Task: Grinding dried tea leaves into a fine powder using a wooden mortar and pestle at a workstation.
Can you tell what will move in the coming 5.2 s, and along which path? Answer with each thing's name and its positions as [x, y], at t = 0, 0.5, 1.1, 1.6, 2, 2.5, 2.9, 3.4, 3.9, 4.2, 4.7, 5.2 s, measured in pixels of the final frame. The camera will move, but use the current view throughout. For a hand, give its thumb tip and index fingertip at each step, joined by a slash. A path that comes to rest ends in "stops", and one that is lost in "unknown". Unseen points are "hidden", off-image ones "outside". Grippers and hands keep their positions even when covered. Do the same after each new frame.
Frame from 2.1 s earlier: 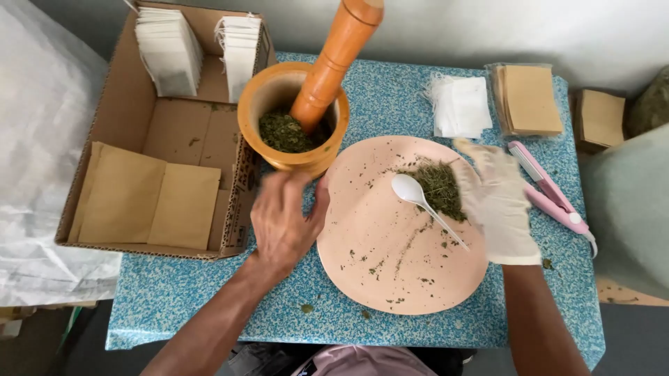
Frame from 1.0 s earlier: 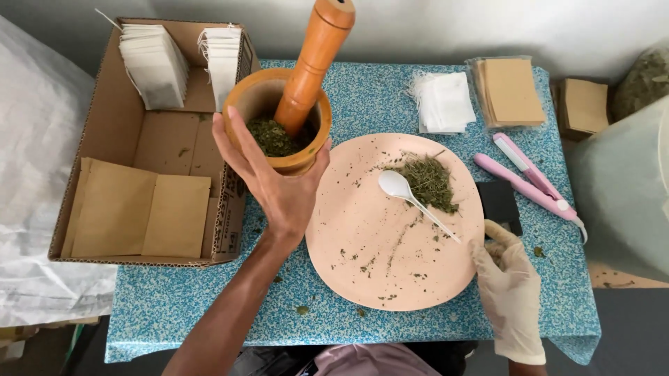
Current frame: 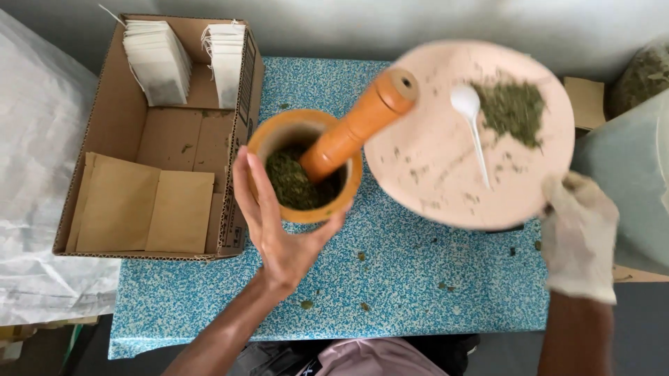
wooden mortar: [304, 167] [340, 206] [357, 221] [373, 221] [401, 226] [404, 234] [400, 233] [401, 226] [401, 222] [407, 213] stops
wooden pestle: [359, 125] [408, 187] [427, 210] [440, 210] [475, 217] [483, 201] [464, 228] [450, 197] [446, 191] [454, 183] [463, 179] [462, 182]
pink plate: [468, 136] [374, 84] [347, 116] [345, 119] [345, 119] [345, 119] [345, 119] [345, 119] [345, 119] [345, 119] [344, 116] [342, 99]
left hand: [346, 199]/[250, 164] [371, 248]/[294, 193] [381, 270]/[309, 205] [397, 272]/[322, 201] [419, 290]/[348, 203] [382, 192]/[424, 174] [375, 186]/[423, 175] [367, 164]/[407, 156] [355, 158]/[408, 165] [359, 157]/[371, 127] [367, 165]/[368, 130] [358, 135]/[362, 116]
right hand: [547, 177]/[547, 172] [450, 113]/[445, 104] [415, 132]/[409, 129] [430, 178]/[433, 149] [476, 264]/[496, 151] [581, 190]/[477, 177] [547, 185]/[488, 234] [482, 139]/[450, 180] [480, 134]/[450, 179] [498, 110]/[457, 161] [507, 115]/[468, 154] [520, 123]/[473, 163]

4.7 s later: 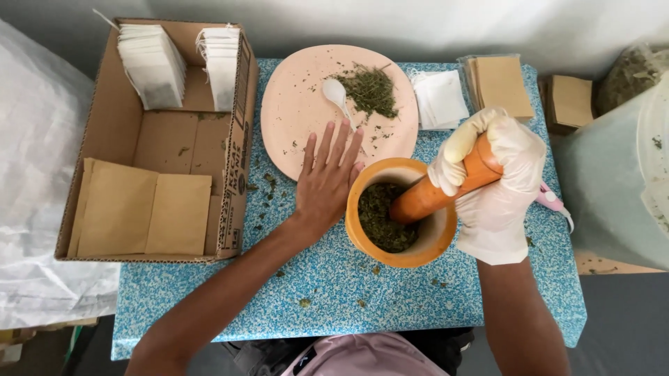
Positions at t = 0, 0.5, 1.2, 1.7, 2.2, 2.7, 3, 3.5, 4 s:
wooden pestle: [452, 181] [451, 183] [444, 181] [439, 190] [431, 179] [433, 170] [433, 179] [431, 170] [458, 169]
pink plate: [339, 117] [336, 101] stops
left hand: [362, 164]/[362, 130] [352, 136]/[356, 117] [379, 138]/[413, 151] [376, 140]/[414, 147] [371, 136]/[412, 150] stops
right hand: [493, 120]/[457, 157] [505, 127]/[462, 165] [464, 120]/[447, 169] [448, 127]/[440, 183] [416, 147]/[430, 162] [432, 139]/[439, 143] [402, 166]/[418, 180] [425, 137]/[433, 150] [450, 146]/[477, 155]

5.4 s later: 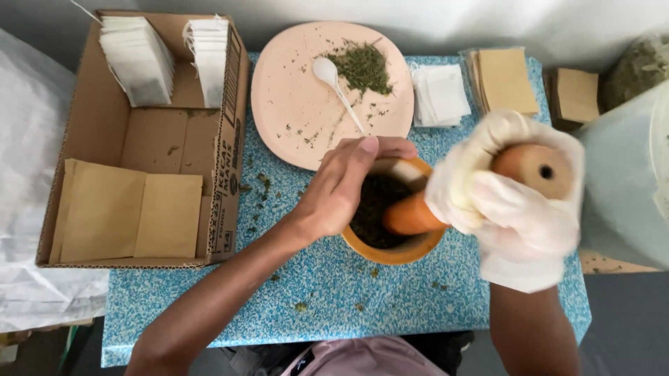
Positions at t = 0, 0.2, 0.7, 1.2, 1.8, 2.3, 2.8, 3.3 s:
wooden pestle: [473, 192] [448, 200] [462, 206] [435, 184] [425, 181] [422, 162] [477, 184] [425, 160]
left hand: [371, 137]/[413, 150] [372, 138]/[413, 151] [372, 136]/[414, 150] [372, 134]/[417, 151] [371, 137]/[409, 149] [372, 141]/[405, 167] [373, 137]/[414, 150] [376, 138]/[410, 161]
right hand: [466, 179]/[478, 192] [413, 183]/[422, 185] [474, 191]/[474, 208] [420, 160]/[424, 171] [417, 154]/[422, 169] [399, 147]/[407, 152] [444, 171]/[445, 182] [416, 109]/[414, 136]

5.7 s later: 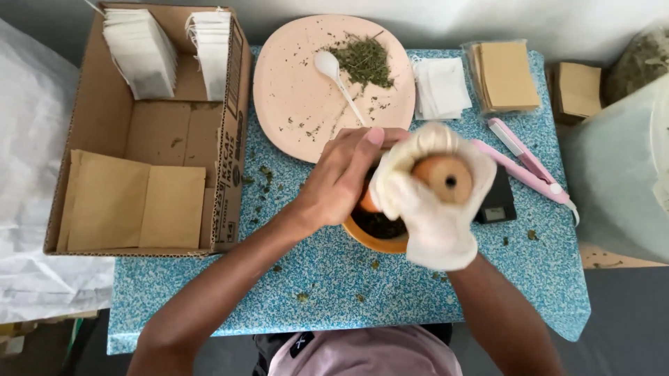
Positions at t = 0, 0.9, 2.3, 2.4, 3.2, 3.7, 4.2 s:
wooden pestle: [414, 188] [444, 173] [472, 192] [447, 197] [417, 197] [458, 197] [425, 163]
left hand: [374, 127]/[413, 137] [376, 136]/[415, 151] [372, 135]/[415, 144] stops
right hand: [386, 171]/[395, 174] [411, 140]/[419, 146] [439, 174]/[427, 176] [410, 178]/[415, 179] [412, 172]/[421, 182] [451, 176]/[456, 179] [407, 144]/[416, 139]

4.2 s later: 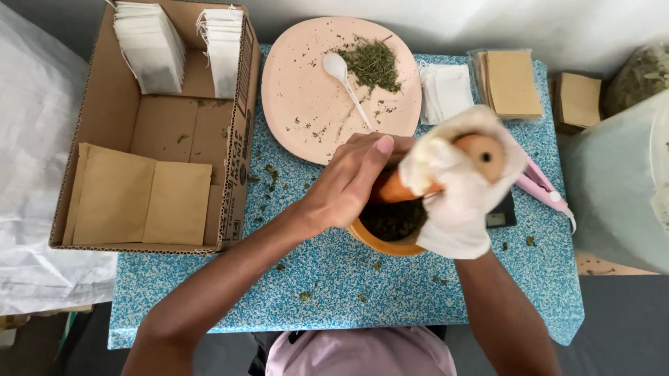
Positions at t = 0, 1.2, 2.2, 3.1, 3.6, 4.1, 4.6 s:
wooden pestle: [439, 170] [445, 168] [479, 184] [463, 196] [471, 205] [450, 194] [449, 180]
right hand: [421, 150]/[431, 147] [427, 139]/[431, 151] [479, 144]/[483, 159] [456, 179]/[463, 191] [458, 180]/[468, 192] [441, 167]/[435, 191] [430, 151]/[434, 161]

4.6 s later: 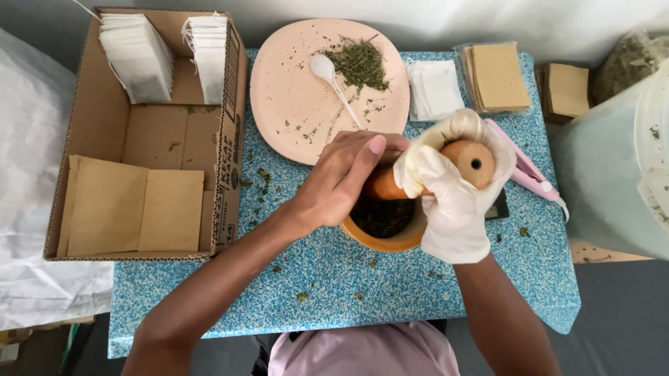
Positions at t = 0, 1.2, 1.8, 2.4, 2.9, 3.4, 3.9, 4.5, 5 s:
wooden pestle: [431, 173] [428, 187] [435, 167] [432, 178] [447, 198] [420, 172] [456, 202] [436, 187] [432, 156]
right hand: [410, 146]/[416, 156] [396, 166]/[409, 159] [452, 124]/[455, 136] [429, 145]/[433, 155] [432, 173]/[439, 189] [417, 139]/[402, 161] [455, 176]/[453, 183] [436, 161]/[444, 175] [436, 119]/[440, 129]

